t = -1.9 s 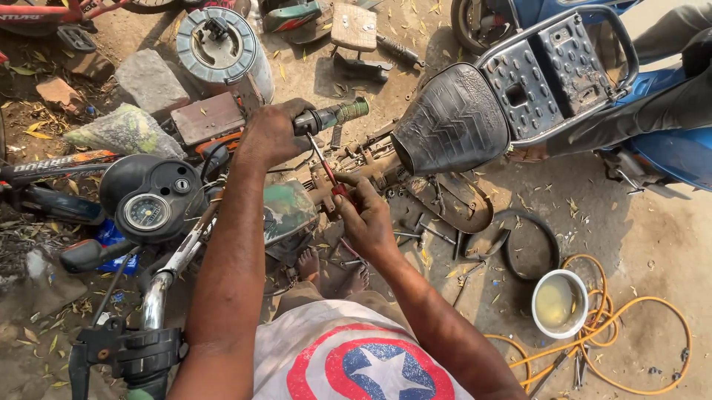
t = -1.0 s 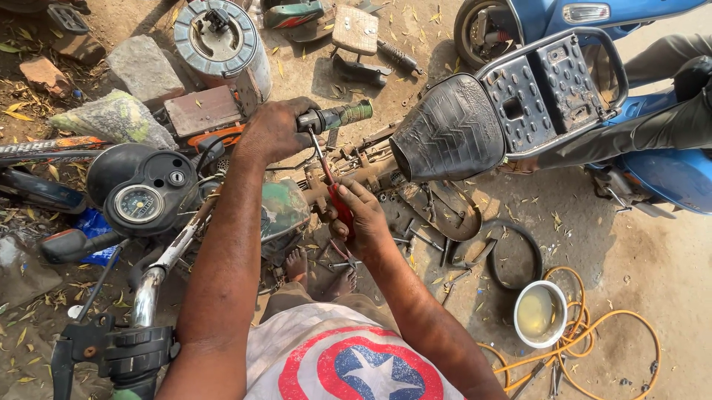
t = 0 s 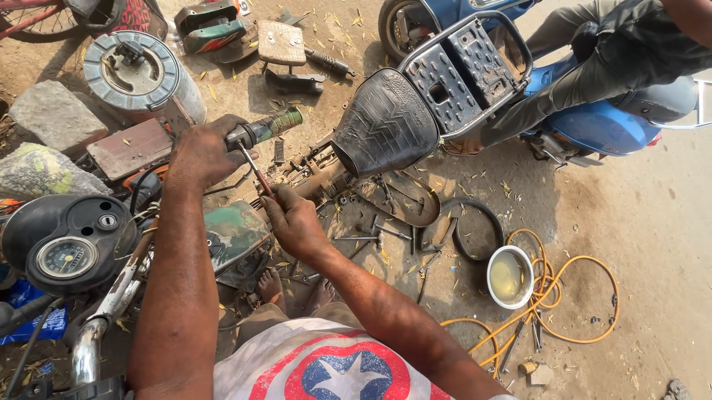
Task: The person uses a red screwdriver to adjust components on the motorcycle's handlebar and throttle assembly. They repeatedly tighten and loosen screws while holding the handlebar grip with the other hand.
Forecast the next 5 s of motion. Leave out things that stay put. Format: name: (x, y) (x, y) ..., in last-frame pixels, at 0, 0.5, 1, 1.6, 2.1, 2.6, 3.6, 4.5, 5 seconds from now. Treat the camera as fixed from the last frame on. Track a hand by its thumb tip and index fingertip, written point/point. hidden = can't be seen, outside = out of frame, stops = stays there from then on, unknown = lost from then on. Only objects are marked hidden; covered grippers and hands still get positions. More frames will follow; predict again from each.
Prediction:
red-handled screwdriver: (267, 188) (269, 183) (276, 177) (281, 183) (282, 182) (285, 179) (283, 174) (276, 180) (281, 175)
left hand: (242, 158)/(241, 129) (247, 158)/(241, 129) (248, 161)/(243, 131) (249, 159)/(246, 124) (238, 145)/(238, 118) (253, 146)/(234, 121) (246, 148)/(234, 107) (241, 142)/(237, 121) (236, 138)/(244, 128)
right hand: (264, 200)/(267, 201) (267, 196)/(263, 198) (277, 194)/(282, 178) (282, 195)/(286, 174) (283, 193)/(283, 173) (301, 196)/(300, 181) (299, 191)/(301, 176) (288, 202)/(295, 191) (301, 190)/(302, 185)

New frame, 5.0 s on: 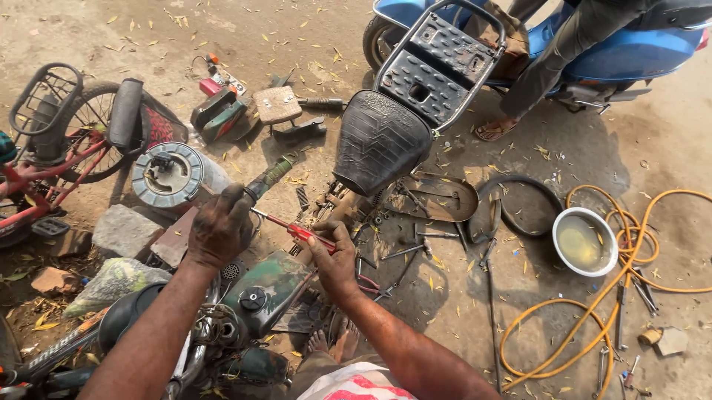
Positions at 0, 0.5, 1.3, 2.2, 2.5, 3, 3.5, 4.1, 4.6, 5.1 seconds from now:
red-handled screwdriver: (291, 228) (292, 230) (296, 231) (290, 231) (291, 232) (290, 237) (288, 239) (284, 241) (297, 228) (296, 231)
left hand: (243, 211)/(246, 201) (248, 212)/(251, 199) (246, 211)/(248, 198) (245, 209)/(244, 199) (245, 211)/(242, 199) (240, 210)/(237, 193) (238, 214)/(236, 194) (234, 216)/(234, 197) (255, 204)/(258, 184) (246, 203)/(233, 188)
right hand: (312, 235)/(312, 230) (317, 233)/(315, 229) (321, 238)/(312, 233) (316, 238)/(307, 237) (320, 238)/(312, 240) (307, 255)/(310, 241) (319, 243)/(304, 248) (304, 257)/(300, 246) (323, 232)/(311, 234) (325, 239)/(313, 233)

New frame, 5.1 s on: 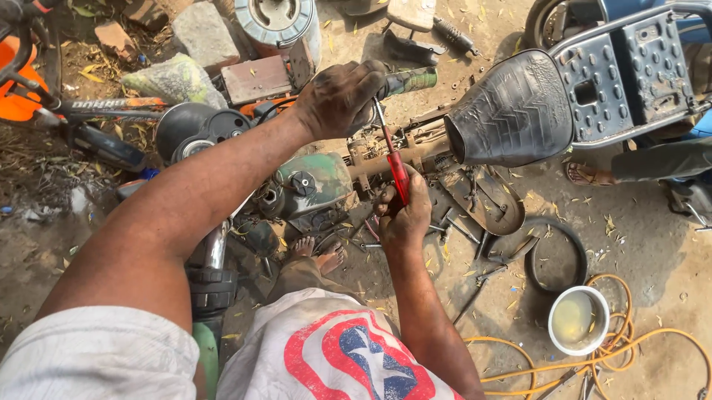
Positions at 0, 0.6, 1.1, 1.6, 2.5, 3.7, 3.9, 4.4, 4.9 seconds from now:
red-handled screwdriver: (392, 152) (389, 155) (381, 150) (385, 132) (380, 145) stops
left hand: (373, 93)/(387, 70) (368, 100)/(391, 87) (368, 91)/(379, 81) (367, 80)/(377, 73) (362, 92)/(377, 79) (360, 93)/(377, 78) stops
right hand: (416, 178)/(405, 165) (408, 178)/(409, 167) (399, 170)/(388, 167) (412, 114)/(411, 110) (403, 169)/(391, 159) (396, 165)/(392, 157) stops

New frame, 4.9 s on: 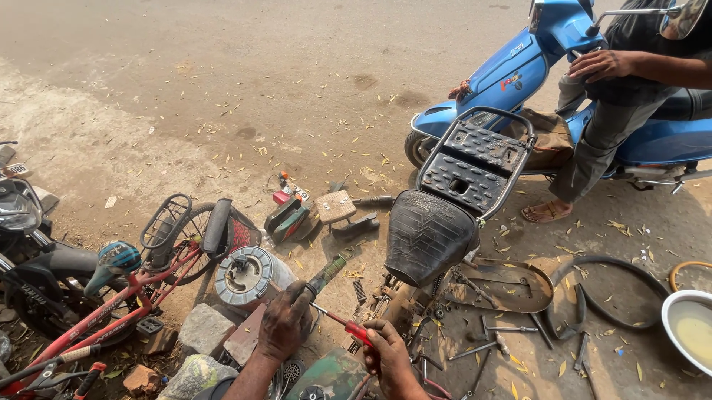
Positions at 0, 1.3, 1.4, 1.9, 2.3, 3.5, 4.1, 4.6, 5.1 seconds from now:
right hand: (372, 330)/(365, 326) (370, 333)/(365, 329) (370, 334)/(364, 333) (374, 334)/(369, 329) (372, 336)/(372, 330) (371, 348)/(371, 337) stops

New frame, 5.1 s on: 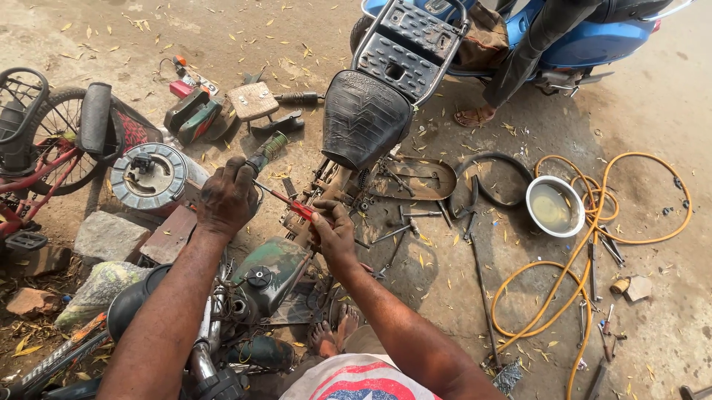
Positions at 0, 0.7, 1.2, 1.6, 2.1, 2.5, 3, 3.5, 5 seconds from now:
red-handled screwdriver: (293, 204) (293, 202) (294, 199) (293, 196) (288, 197) (307, 221) (332, 244) (325, 247) (325, 260)
right hand: (315, 212)/(315, 204) (317, 209)/(317, 203) (308, 210)/(308, 196) (294, 205)/(307, 199) (293, 198)/(300, 196) (313, 230)/(318, 221) (332, 255)/(341, 244) (330, 260)/(338, 253) (324, 272)/(333, 259)

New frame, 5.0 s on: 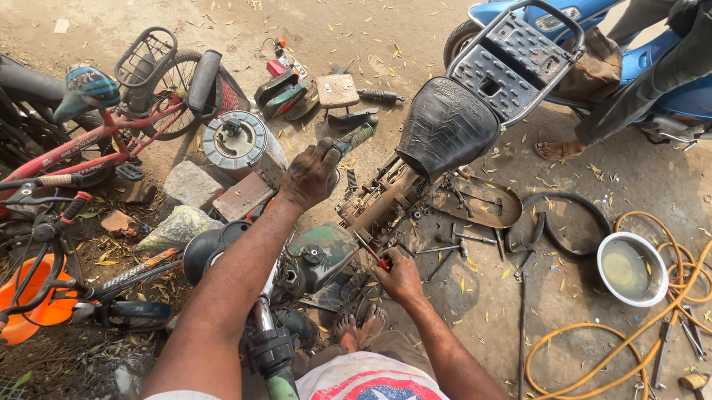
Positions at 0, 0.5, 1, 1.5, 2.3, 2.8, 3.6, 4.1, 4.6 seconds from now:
red-handled screwdriver: (377, 258) (373, 259) (368, 260) (367, 263) (369, 265) (374, 268) (365, 243) stops
left hand: (334, 164)/(336, 151) (333, 163)/(337, 147) (332, 167)/(336, 151) (328, 169)/(332, 157) (331, 165)/(334, 156) (329, 166)/(333, 158) (329, 165)/(332, 157) (328, 167)/(332, 157) (327, 160)/(323, 158)
right hand: (373, 268)/(384, 259) (372, 269)/(380, 261) (370, 273)/(378, 265) (366, 276)/(376, 267) (367, 276)/(377, 265) (374, 278)/(383, 267) (366, 253)/(372, 244) stops

